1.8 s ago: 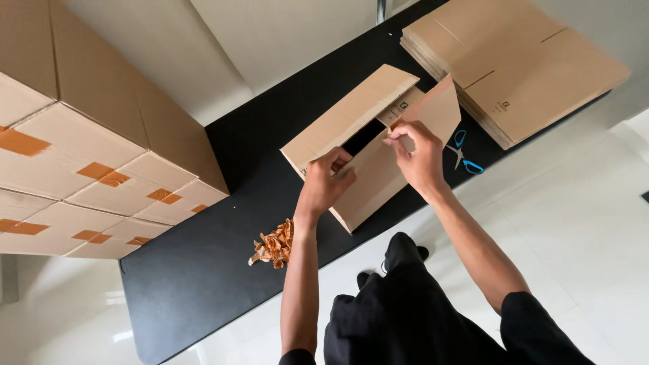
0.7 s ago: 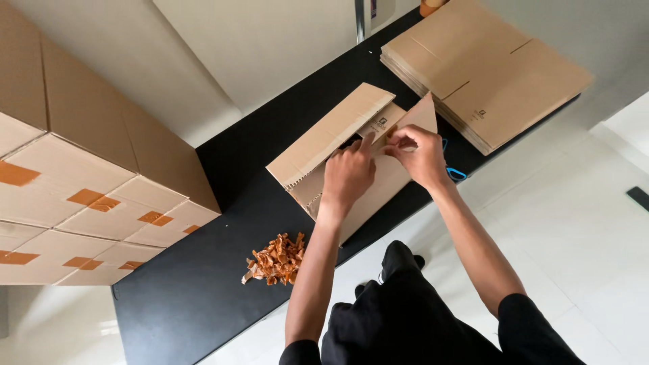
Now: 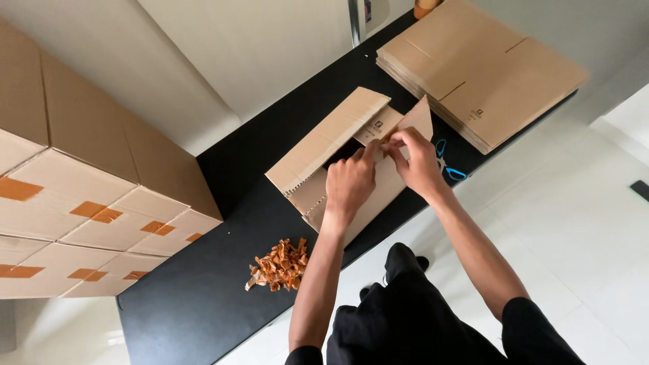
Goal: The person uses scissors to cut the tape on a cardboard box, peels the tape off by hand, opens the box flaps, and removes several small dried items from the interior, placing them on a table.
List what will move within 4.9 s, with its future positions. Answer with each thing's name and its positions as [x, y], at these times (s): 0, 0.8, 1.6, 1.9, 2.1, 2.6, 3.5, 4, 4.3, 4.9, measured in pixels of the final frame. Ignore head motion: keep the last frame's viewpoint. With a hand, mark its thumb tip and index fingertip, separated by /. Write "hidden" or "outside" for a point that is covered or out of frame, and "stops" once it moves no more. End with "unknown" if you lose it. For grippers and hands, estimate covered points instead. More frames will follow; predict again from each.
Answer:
open cardboard box: [351, 162] [347, 169] [346, 171] [347, 171] [347, 171] [347, 171] [330, 171] stops
piece of orange packing tape: [386, 145] [402, 133] [416, 130] [422, 126] [422, 131] [419, 128] [400, 140] [418, 135] [423, 131] [335, 173]
left hand: [373, 166]/[377, 146] [360, 179]/[363, 159] [364, 183]/[366, 162] [364, 182]/[366, 164] [363, 182]/[366, 163] [364, 182]/[367, 161] [353, 178]/[354, 161] [388, 156]/[392, 143] [390, 151]/[391, 137] [336, 177]/[332, 164]
right hand: [383, 147]/[388, 144] [398, 143]/[402, 136] [409, 137]/[423, 136] [431, 126]/[440, 112] [424, 131]/[431, 125] [415, 128]/[432, 145] [395, 140]/[398, 135] [427, 129]/[425, 133] [428, 129]/[432, 131] [337, 173]/[338, 152]

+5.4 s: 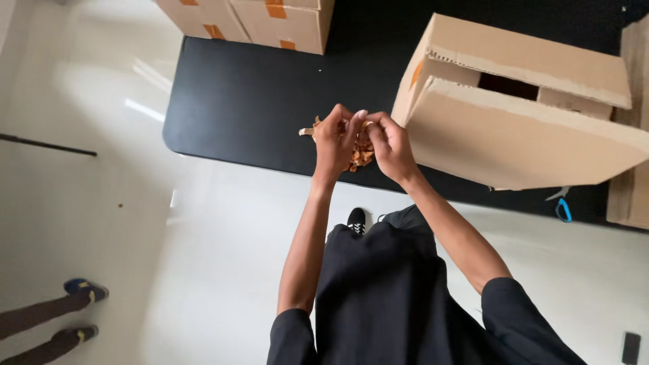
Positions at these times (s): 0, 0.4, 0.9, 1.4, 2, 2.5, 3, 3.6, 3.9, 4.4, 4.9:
open cardboard box: [517, 109] [517, 109] [517, 109] [517, 108] [510, 99] [498, 85] [495, 77] [519, 81] [515, 79] [499, 75] [505, 69]
piece of orange packing tape: [363, 124] [343, 148] [339, 137] hidden hidden hidden hidden hidden hidden hidden hidden
piece of orange packing tape: hidden hidden hidden hidden hidden hidden hidden [504, 149] [494, 147] [480, 142] [480, 142]
left hand: [370, 113]/[358, 125] [343, 143]/[341, 138] [345, 140]/[343, 134] [450, 113]/[433, 70] [434, 106]/[418, 80] [543, 128]/[483, 84] [494, 103]/[464, 41] [481, 66]/[486, 9] [489, 67]/[494, 23] [457, 152]/[481, 103] [475, 143]/[543, 83]
right hand: [373, 123]/[364, 133] [352, 156]/[351, 143] [392, 160]/[387, 156] [552, 117]/[569, 100] [558, 164]/[617, 152] [506, 158]/[585, 152] [528, 149]/[607, 121] [604, 150]/[578, 168] [580, 147]/[561, 165] [555, 149]/[546, 162] [558, 147]/[547, 150]

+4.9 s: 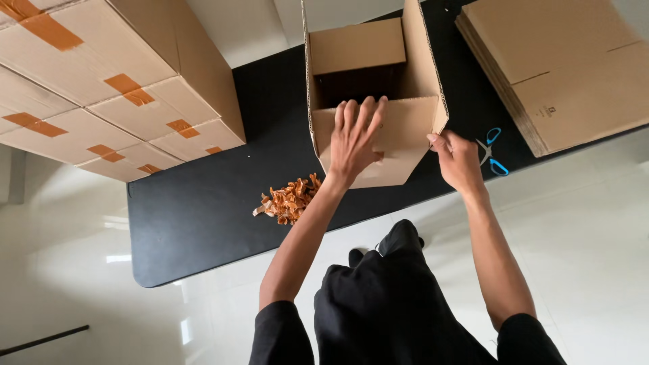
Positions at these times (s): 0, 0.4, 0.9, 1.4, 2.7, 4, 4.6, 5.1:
open cardboard box: [371, 96] [370, 96] [369, 94] [379, 89] [392, 113] [404, 105] [395, 107] [390, 105]
piece of orange packing tape: [379, 155] [375, 156] [371, 156] [378, 108] [421, 84] [406, 111] [390, 116] [390, 116]
left hand: [376, 160]/[384, 101] [378, 154]/[390, 118] [333, 172]/[298, 153] [343, 145]/[321, 129] [389, 117]/[386, 94] [346, 109]/[358, 93] [384, 155]/[371, 103] [367, 149]/[367, 103]
right hand: [433, 133]/[431, 138] [427, 147]/[429, 144] [403, 174]/[414, 154] [406, 161]/[424, 138] [407, 166]/[420, 159] [400, 198]/[397, 187] [408, 150]/[413, 107] [391, 135]/[386, 125]

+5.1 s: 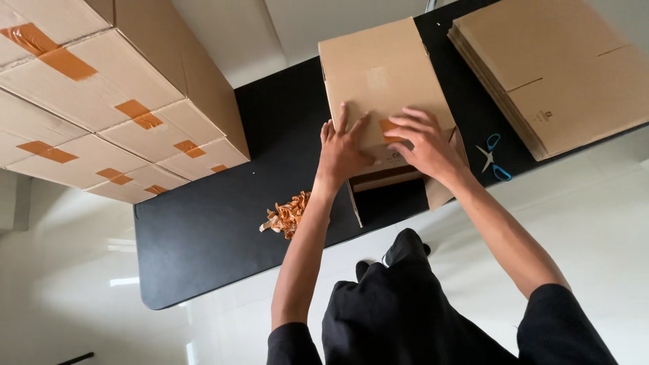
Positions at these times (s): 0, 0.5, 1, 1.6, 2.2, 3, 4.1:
piece of orange packing tape: [389, 128] [389, 128] [394, 127] [396, 125] [401, 121] [403, 129] [313, 179]
left hand: [370, 161]/[369, 116] [374, 162]/[371, 116] [377, 163]/[374, 115] [376, 162]/[375, 114] [377, 163]/[374, 114] [396, 149]/[405, 125] [309, 179]/[313, 178]
right hand: [393, 146]/[389, 136] [388, 140]/[389, 139] [398, 132]/[401, 133] [393, 135]/[399, 136] [409, 126]/[411, 128] [407, 136]/[407, 134] [303, 186]/[307, 176]

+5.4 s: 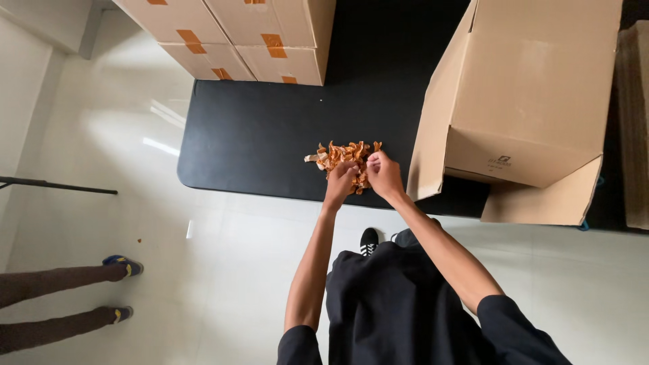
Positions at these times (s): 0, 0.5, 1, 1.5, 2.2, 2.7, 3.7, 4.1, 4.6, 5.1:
open cardboard box: [522, 112] [522, 112] [522, 112] [492, 107] [537, 62] [513, 92] [548, 86] [550, 102] [571, 94] [564, 96]
left hand: [356, 168]/[356, 165] [403, 98]/[413, 101] [542, 139]/[540, 105] [421, 137]/[424, 119] [442, 83]/[456, 62] [442, 111]/[446, 89] [559, 135]/[539, 107] [596, 179]/[577, 127] [528, 121]/[506, 105] [557, 205]/[589, 157]
right hand: [372, 166]/[371, 161] [453, 104]/[459, 93] [585, 162]/[631, 132] [530, 196]/[524, 182] [607, 138]/[579, 114] [576, 149]/[579, 126] [534, 165]/[554, 161] [550, 186]/[568, 170] [613, 159]/outside [596, 122]/[605, 128]

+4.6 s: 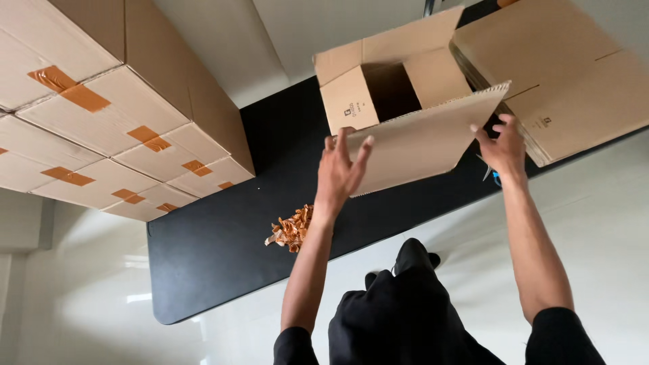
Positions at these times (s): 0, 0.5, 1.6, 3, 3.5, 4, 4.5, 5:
open cardboard box: [404, 106] [393, 112] [378, 122] [359, 111] [390, 118] [393, 125] [410, 127] [397, 126]
left hand: [370, 142]/[357, 137] [427, 188]/[426, 145] [373, 165]/[378, 151] [317, 137]/[313, 137] [365, 196]/[360, 192] [370, 210]/[340, 168] [388, 158]/[376, 114] [378, 156]/[372, 120]
right hand: [469, 131]/[493, 117] [424, 118]/[443, 116] [423, 109]/[429, 117] [430, 142]/[426, 113] [444, 182]/[447, 171] [453, 193]/[453, 190] [459, 154]/[451, 116] [398, 144]/[399, 140]

